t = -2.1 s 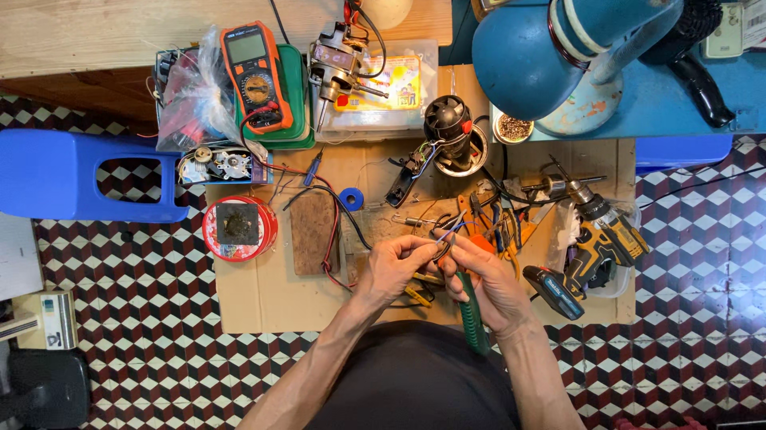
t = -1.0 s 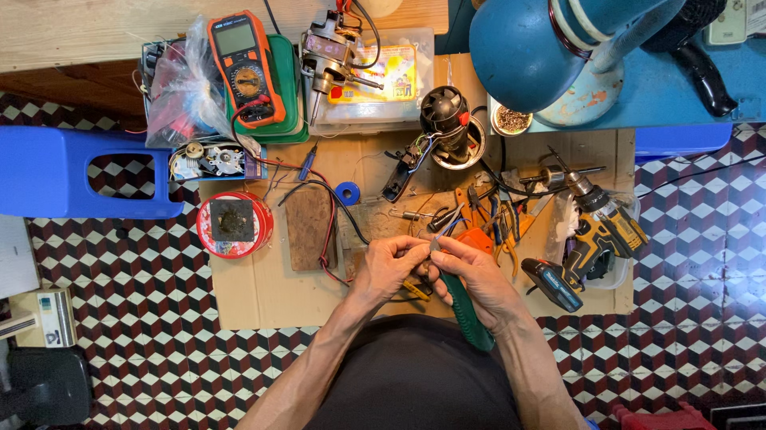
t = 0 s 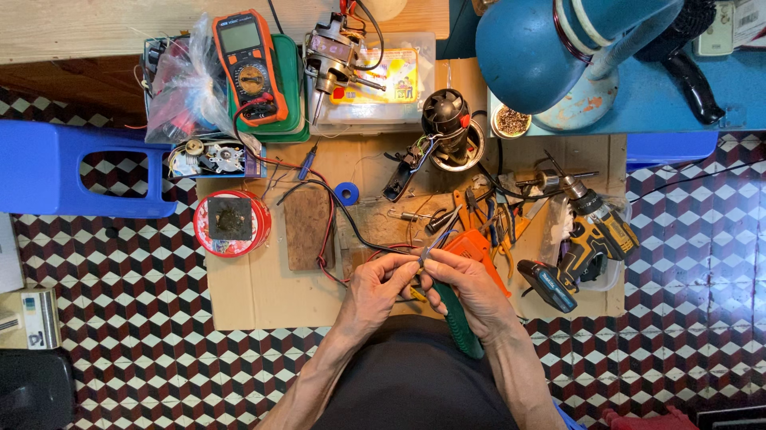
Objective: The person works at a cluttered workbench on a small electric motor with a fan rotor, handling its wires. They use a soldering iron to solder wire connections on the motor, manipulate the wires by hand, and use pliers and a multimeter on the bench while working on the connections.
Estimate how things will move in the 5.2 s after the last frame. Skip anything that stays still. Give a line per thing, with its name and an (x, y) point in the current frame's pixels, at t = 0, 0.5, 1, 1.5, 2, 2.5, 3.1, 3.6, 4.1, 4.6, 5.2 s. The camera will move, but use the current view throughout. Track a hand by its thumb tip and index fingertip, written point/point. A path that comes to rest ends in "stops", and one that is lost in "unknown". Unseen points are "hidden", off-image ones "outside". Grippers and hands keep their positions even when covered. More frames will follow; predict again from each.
green-handled utility knife: (454, 311) (457, 310) (456, 311) (458, 308) (458, 310) (477, 313) (457, 309) stops
left hand: (412, 266)/(422, 261) (411, 272)/(420, 268) (400, 280)/(409, 280) (414, 262)/(423, 267) (420, 269)/(432, 263) (405, 261)/(418, 254) (412, 258)/(420, 253) (412, 260)/(424, 258) (411, 261)/(422, 257) (412, 261)/(423, 257) (411, 269)/(423, 260)
right hand: (433, 263)/(415, 255) (439, 260)/(421, 250) (434, 263)/(418, 254) (438, 260)/(422, 252) (438, 262)/(424, 260) (458, 261)/(446, 247) (430, 268)/(422, 239) (428, 265)/(416, 245) (427, 264)/(412, 255) (427, 263)/(413, 255) (430, 264)/(416, 264)

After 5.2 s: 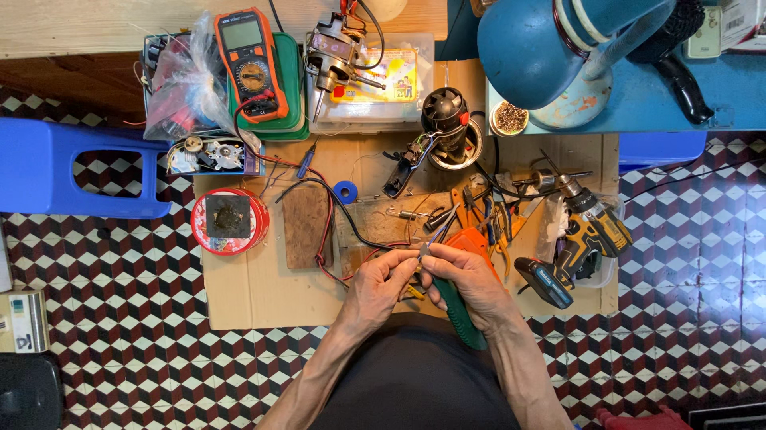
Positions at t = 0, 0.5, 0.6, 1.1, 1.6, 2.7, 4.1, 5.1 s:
green-handled utility knife: (455, 303) (489, 288) (465, 301) (442, 311) stops
short thin blue wire: (424, 247) (403, 247) (407, 244) (413, 252) (418, 251) (419, 252) (418, 257) (424, 252)
left hand: (412, 262)/(424, 255) (387, 263)/(400, 254) (391, 261)/(401, 251) (399, 260)/(410, 255) (407, 260)/(417, 257) (406, 263)/(416, 258) (403, 272)/(415, 266) (410, 265)/(420, 262)
right hand: (431, 258)/(417, 258) (475, 237)/(458, 225) (450, 251)/(433, 237) (430, 272)/(417, 253) (427, 268)/(416, 247) (425, 270)/(414, 247) (426, 272)/(414, 252) (431, 264)/(416, 253)

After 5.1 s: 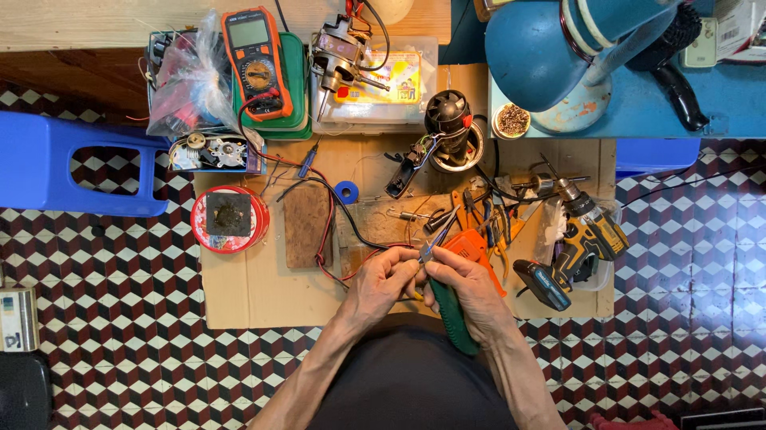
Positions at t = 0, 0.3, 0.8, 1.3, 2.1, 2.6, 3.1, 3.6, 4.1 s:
green-handled utility knife: (448, 306) (449, 292) (451, 293) (454, 294) (467, 292) (460, 297) (461, 294) (466, 287) (465, 284)
short thin blue wire: (426, 251) (430, 237) (433, 236) (435, 239) (437, 239) (436, 236) (437, 234) (441, 231) (435, 232)
left hand: (412, 263)/(422, 260) (419, 247)/(427, 251) (421, 249)/(434, 251) (423, 254)/(440, 250) (419, 251)/(431, 246) (424, 245)/(435, 245) (425, 242)/(439, 239) (432, 241)/(443, 238) (424, 245)/(435, 239)
right hand: (434, 263)/(418, 252) (434, 250)/(418, 238) (438, 247)/(424, 239) (443, 247)/(427, 239) (454, 244)/(435, 229) (440, 253)/(425, 234) (442, 249)/(426, 232) (448, 242)/(429, 229) (444, 240)/(425, 231)

